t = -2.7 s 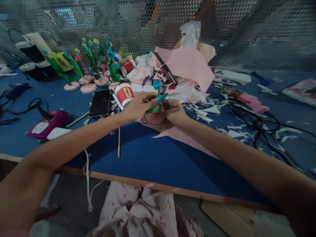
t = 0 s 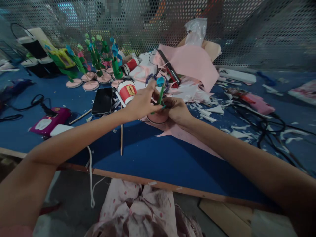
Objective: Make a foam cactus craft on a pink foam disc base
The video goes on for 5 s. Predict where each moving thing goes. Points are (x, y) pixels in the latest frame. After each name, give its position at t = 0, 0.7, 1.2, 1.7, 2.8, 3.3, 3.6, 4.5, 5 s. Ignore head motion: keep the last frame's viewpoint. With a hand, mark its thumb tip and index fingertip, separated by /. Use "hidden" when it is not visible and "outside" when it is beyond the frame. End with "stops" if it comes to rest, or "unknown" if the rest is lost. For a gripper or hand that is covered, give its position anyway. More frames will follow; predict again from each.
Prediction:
left hand: (165, 107)/(164, 90) (158, 101)/(160, 93) (164, 109)/(165, 97) (173, 116)/(169, 102) (161, 103)/(159, 88) (166, 107)/(163, 100) (162, 105)/(165, 102) (165, 107)/(163, 99) (166, 105)/(167, 100)
right hand: (153, 113)/(158, 106) (152, 113)/(158, 106) (153, 114)/(158, 107) (155, 114)/(163, 111) (152, 112)/(158, 107) stops

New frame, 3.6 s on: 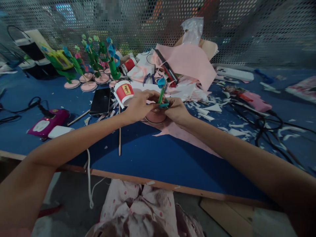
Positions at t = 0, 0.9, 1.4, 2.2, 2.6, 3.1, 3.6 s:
left hand: (159, 105)/(163, 102) (163, 107)/(160, 99) (163, 105)/(164, 100) (168, 105)/(165, 103) (167, 106)/(166, 96) (161, 94)/(160, 83) (158, 148)/(158, 119)

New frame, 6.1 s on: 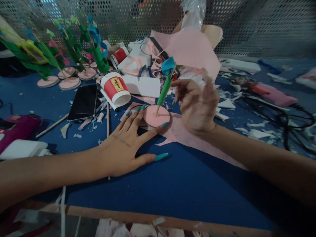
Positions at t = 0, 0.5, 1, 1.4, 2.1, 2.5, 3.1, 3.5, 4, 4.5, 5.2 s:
green and blue foam plant on pink disc: hidden (160, 96) (161, 100) (160, 100) (145, 84) (89, 54) (40, 78) (45, 83) (42, 83) stops
pink foam sheet with drawn circle: (184, 136) (184, 136) (184, 136) (184, 136) (184, 136) (184, 136) (184, 136) (184, 136) (184, 136) (184, 136) (173, 134)
right hand: (208, 78)/(177, 87) (192, 70)/(178, 90) (197, 66)/(180, 90) (199, 73)/(184, 99) (194, 70)/(181, 103) (185, 76)/(177, 104) (138, 109)/(138, 120) (118, 125)/(120, 137) (119, 127)/(121, 139) (124, 120)/(125, 131) (143, 120)/(158, 102)

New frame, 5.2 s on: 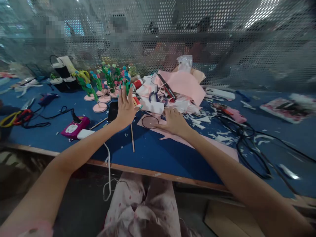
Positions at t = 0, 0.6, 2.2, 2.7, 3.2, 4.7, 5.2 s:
pink foam sheet with drawn circle: (170, 134) (167, 122) (150, 117) (151, 119) (149, 117) (161, 114) (157, 92)
blue-handled scissors: (154, 96) (154, 96) hidden (166, 83) (171, 86) (185, 105) (167, 121)
left hand: (140, 107)/(133, 91) (151, 116)/(138, 101) (150, 118)/(138, 95) (149, 121)/(142, 96) (148, 114)/(130, 91) (152, 107)/(146, 92) (153, 103)/(148, 76)
right hand: (153, 125)/(162, 116) (167, 104)/(172, 107) unknown

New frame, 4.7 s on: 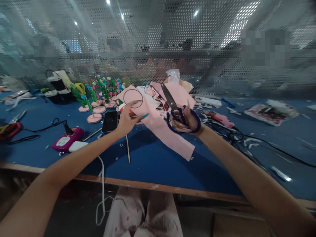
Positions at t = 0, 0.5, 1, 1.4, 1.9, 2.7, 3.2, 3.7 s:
pink foam sheet with drawn circle: (154, 122) (148, 102) (151, 106) (147, 105) (147, 105) (148, 107) stops
blue-handled scissors: (177, 113) (161, 128) (161, 129) (160, 129) (158, 129) (159, 127) stops
left hand: (145, 115)/(139, 101) (146, 111)/(140, 87) (150, 120)/(147, 95) (150, 124)/(139, 95) (151, 126)/(140, 96) (152, 128)/(144, 99) (151, 129)/(146, 100) (152, 131)/(147, 103)
right hand: (183, 101)/(172, 120) (169, 117)/(155, 140) (169, 123)/(156, 139) (162, 126)/(154, 139) (159, 128)/(156, 140) (161, 126)/(158, 139) (162, 125)/(159, 139) (163, 124)/(161, 137)

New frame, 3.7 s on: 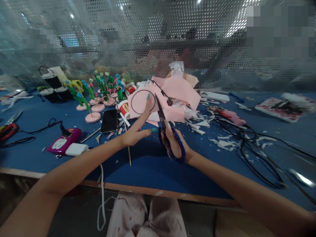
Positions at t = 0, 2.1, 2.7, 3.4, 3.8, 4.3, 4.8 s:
pink foam sheet with drawn circle: (151, 108) (143, 76) (154, 82) (154, 85) (156, 86) (156, 87) (156, 89)
blue-handled scissors: (165, 126) (177, 115) (174, 118) (176, 114) stops
left hand: (154, 132)/(149, 100) (145, 82)/(145, 73) (159, 90)/(151, 85) (159, 95)/(155, 86) (162, 95)/(156, 88) (161, 97)/(158, 91) (162, 97)/(158, 92)
right hand: (167, 126)/(164, 139) (180, 103)/(170, 126) (175, 116)/(167, 130) (176, 113)/(169, 124) (175, 115)/(168, 125) (174, 116)/(167, 125) (170, 116)/(168, 125)

